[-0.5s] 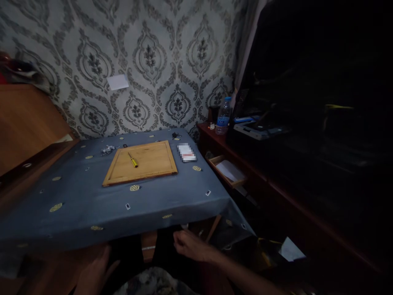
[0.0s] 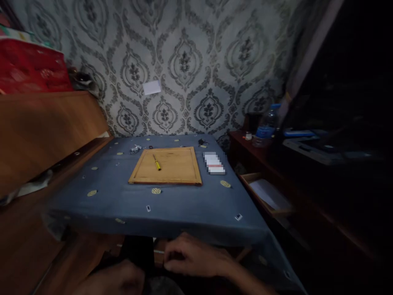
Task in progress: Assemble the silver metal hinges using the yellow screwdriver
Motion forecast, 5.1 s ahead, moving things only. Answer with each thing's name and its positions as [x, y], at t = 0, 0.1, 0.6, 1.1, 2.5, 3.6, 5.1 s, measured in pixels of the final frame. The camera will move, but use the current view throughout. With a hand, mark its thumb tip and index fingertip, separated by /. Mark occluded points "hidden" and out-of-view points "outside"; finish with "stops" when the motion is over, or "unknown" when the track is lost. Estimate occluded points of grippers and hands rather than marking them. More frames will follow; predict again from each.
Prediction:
right hand: [168, 264]/[167, 264] [162, 226]/[161, 230] [161, 173]/[157, 169] [164, 171]/[161, 168] [132, 169]/[126, 169] [135, 167]/[130, 168] [134, 167]/[129, 168]

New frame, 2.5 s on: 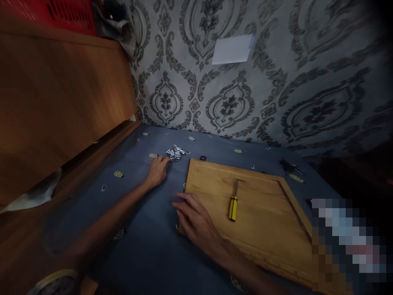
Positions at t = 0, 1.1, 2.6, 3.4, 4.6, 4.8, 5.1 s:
silver metal hinge: hidden [167, 153] [167, 168] [173, 173] [176, 171] [176, 172] [179, 172]
left hand: [163, 166]/[172, 161] [168, 151]/[166, 149] [164, 168]/[163, 172] [167, 172]/[164, 176] [150, 160]/[153, 160] [153, 164]/[154, 165] [160, 166]/[166, 164]
right hand: [181, 209]/[171, 206] [185, 203]/[176, 202] [184, 203]/[175, 203] [180, 183]/[176, 178] [180, 172]/[177, 171] [181, 172]/[177, 171] [182, 174]/[180, 176]

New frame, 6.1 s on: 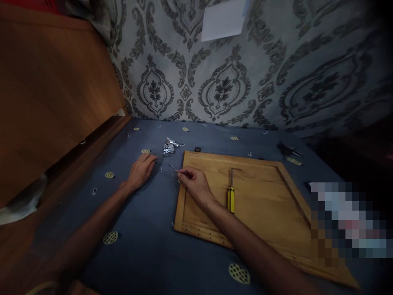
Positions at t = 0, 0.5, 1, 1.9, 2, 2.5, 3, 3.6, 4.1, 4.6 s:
yellow screwdriver: [231, 193] [231, 193] [231, 193] [248, 190] stops
silver metal hinge: [174, 170] [173, 171] [174, 173] [183, 189] [182, 190] [181, 198] [175, 200] [183, 202] [180, 200] [184, 205]
left hand: [155, 162]/[159, 160] [172, 168]/[170, 167] [177, 169]/[170, 171] [187, 183]/[182, 183] [186, 183]/[182, 182] [185, 192]/[180, 190] [176, 193]/[176, 190] [191, 200]/[184, 196] [186, 198]/[181, 193] unknown
right hand: [178, 173]/[176, 176] [175, 173]/[173, 173] [179, 181]/[176, 176] [248, 199]/[244, 193] [240, 203]/[234, 199] [204, 230]/[205, 232] [198, 231]/[206, 236] [197, 234]/[199, 226] [181, 226]/[182, 209] [189, 226]/[186, 217]

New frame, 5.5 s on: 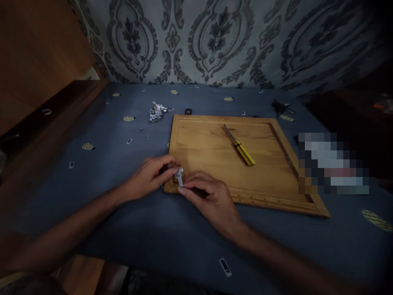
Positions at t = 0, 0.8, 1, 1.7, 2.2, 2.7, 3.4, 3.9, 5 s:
silver metal hinge: [179, 177] [182, 175] [182, 176] [173, 190] [175, 193] stops
left hand: [179, 170]/[180, 170] [186, 189]/[181, 172] [184, 189]/[182, 174] [172, 202]/[174, 181] [174, 206]/[178, 185] [173, 206]/[181, 185] stops
right hand: [178, 187]/[178, 192] [181, 184]/[181, 191] [181, 185]/[181, 193] [189, 184]/[182, 186] [183, 190]/[178, 187] [181, 193]/[176, 187] [181, 191]/[177, 186] [182, 191]/[177, 188] [185, 191]/[179, 193]

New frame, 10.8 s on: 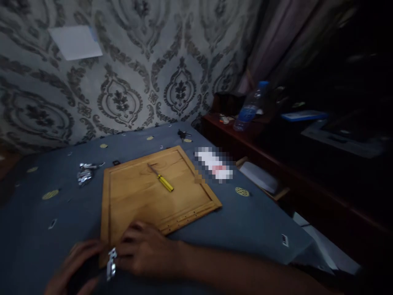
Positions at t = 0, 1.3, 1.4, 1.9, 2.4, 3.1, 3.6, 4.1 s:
small screw: hidden hidden hidden hidden [77, 208] [96, 226] [105, 241] [111, 245]
right hand: [117, 264]/[120, 260] [113, 266]/[111, 267] [115, 265]/[112, 266] [114, 263]/[112, 266] [115, 264]/[113, 266] [115, 264]/[113, 265] [114, 262]/[116, 263] [115, 262]/[116, 262]

